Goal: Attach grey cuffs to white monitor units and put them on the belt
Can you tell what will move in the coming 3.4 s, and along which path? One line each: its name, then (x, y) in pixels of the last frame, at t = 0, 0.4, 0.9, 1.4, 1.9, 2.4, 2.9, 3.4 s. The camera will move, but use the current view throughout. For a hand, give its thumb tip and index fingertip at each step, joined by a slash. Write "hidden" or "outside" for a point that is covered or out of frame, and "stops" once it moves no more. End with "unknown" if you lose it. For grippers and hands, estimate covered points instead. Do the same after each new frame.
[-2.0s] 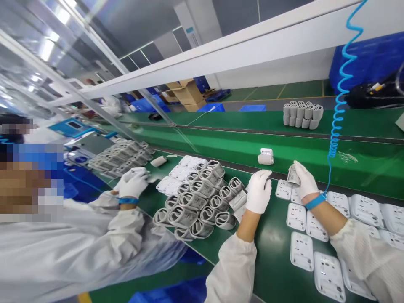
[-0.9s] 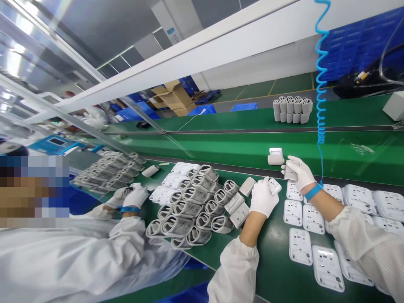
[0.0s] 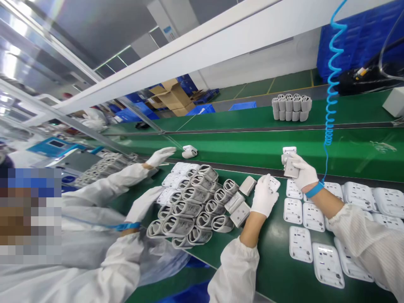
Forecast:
grey rolled cuff: (291, 168) (286, 170) (281, 176) (284, 177) (276, 181) stops
white monitor unit: (272, 183) (273, 183) (269, 183) (268, 183) (263, 182) (265, 183) stops
left hand: (276, 196)/(270, 175) (275, 185)/(266, 174) (267, 178)/(266, 180) (258, 177)/(265, 171) (255, 176)/(260, 168) (261, 181)/(261, 168) (261, 180)/(260, 169) (270, 180)/(271, 174)
right hand: (292, 164)/(290, 154) (283, 171)/(284, 153) (273, 177)/(274, 162) (283, 164)/(278, 162) (273, 176)/(269, 173) (271, 177)/(269, 172) (266, 184)/(270, 179) (272, 187)/(265, 175)

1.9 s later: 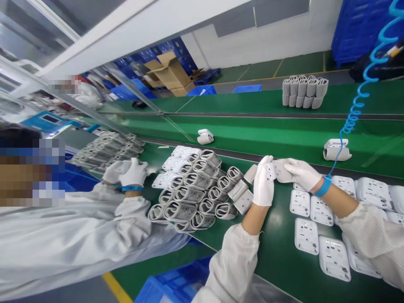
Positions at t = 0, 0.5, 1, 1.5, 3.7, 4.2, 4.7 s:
grey rolled cuff: (284, 171) (284, 171) (283, 174) (284, 171) (280, 178) (277, 172) (287, 172)
white monitor unit: (271, 172) (274, 173) (274, 173) (277, 173) (284, 172) (285, 179) (289, 165)
left hand: (263, 165)/(267, 157) (270, 170)/(269, 156) (269, 169)/(267, 158) (279, 170)/(278, 163) (276, 170)/(276, 168) (271, 165)/(275, 162) (286, 183)/(271, 157)
right hand: (282, 165)/(277, 162) (280, 167)/(277, 162) (273, 173)/(277, 169) (279, 177)/(272, 164) (278, 174)/(277, 173) (280, 165)/(276, 168) (281, 166)/(280, 168)

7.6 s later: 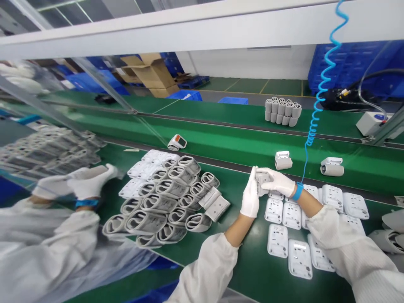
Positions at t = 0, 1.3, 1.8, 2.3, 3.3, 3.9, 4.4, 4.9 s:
grey rolled cuff: (263, 181) (274, 166) (272, 167) (269, 170) (264, 177) (264, 180) (264, 175) (263, 179)
white monitor unit: (276, 194) (262, 188) (260, 186) (256, 179) (254, 178) (255, 181) (257, 178) (257, 182)
left hand: (254, 179)/(254, 167) (259, 197)/(259, 179) (258, 196)/(258, 179) (256, 183)/(255, 173) (251, 172)/(253, 165) (251, 176)/(253, 167) (256, 173)/(259, 169) (263, 180)/(262, 175)
right hand: (260, 188)/(254, 171) (269, 170)/(272, 162) (263, 174)/(267, 162) unknown

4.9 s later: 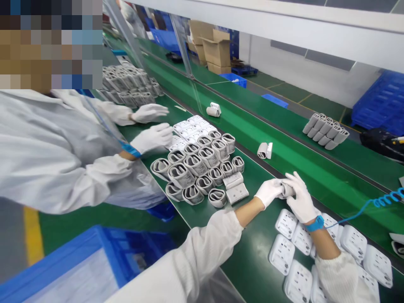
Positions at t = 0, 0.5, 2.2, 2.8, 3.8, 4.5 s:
grey rolled cuff: (287, 189) (290, 190) (287, 191) (287, 191) (280, 180) (282, 180)
white monitor unit: (280, 189) (289, 182) (283, 197) (282, 197) (280, 190) (286, 192)
right hand: (291, 198)/(281, 181) (300, 179)/(290, 174) (284, 182)/(279, 181) (283, 185)/(281, 182) (285, 185)/(282, 175) (285, 184)/(279, 179)

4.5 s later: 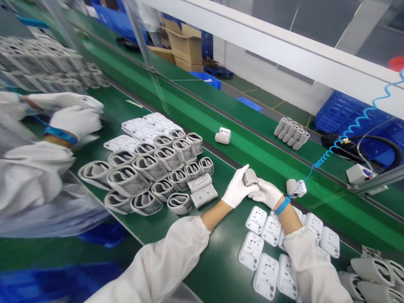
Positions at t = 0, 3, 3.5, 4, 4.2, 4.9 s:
grey rolled cuff: (251, 178) (308, 200) stops
white monitor unit: (254, 189) (311, 193) stops
grey rolled cuff: (205, 195) (251, 191) (271, 180) stops
white monitor unit: (256, 220) (256, 220) (256, 220) (255, 206) (254, 200) (261, 197)
left hand: (257, 186)/(249, 164) (254, 185)/(253, 174) (262, 222)/(271, 196) (252, 213)/(263, 200) (251, 211)/(260, 190) (258, 202)/(264, 187)
right hand: (256, 183)/(251, 178) (260, 189)/(258, 174) (271, 173)/(268, 172) (274, 170)/(269, 169) (270, 175)/(267, 170) (270, 186)/(268, 174)

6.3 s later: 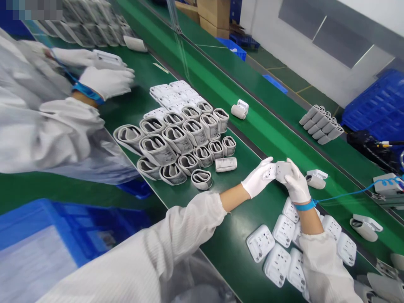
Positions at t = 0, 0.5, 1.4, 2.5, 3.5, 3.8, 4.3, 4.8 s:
grey rolled cuff: (283, 172) (278, 172) (274, 175) (278, 177) (274, 182) (272, 187) (274, 187) (276, 189)
white monitor unit: (270, 173) (269, 170) (266, 173) (270, 176) (276, 174) (276, 178) stops
left hand: (272, 165)/(274, 159) (265, 159)/(271, 157) unknown
right hand: (285, 175)/(287, 159) (279, 174)/(281, 163) (270, 178)/(274, 171) (278, 183)/(276, 172) (289, 178)/(280, 171) (281, 189)/(275, 173) (278, 184)/(274, 174) (277, 186)/(273, 175)

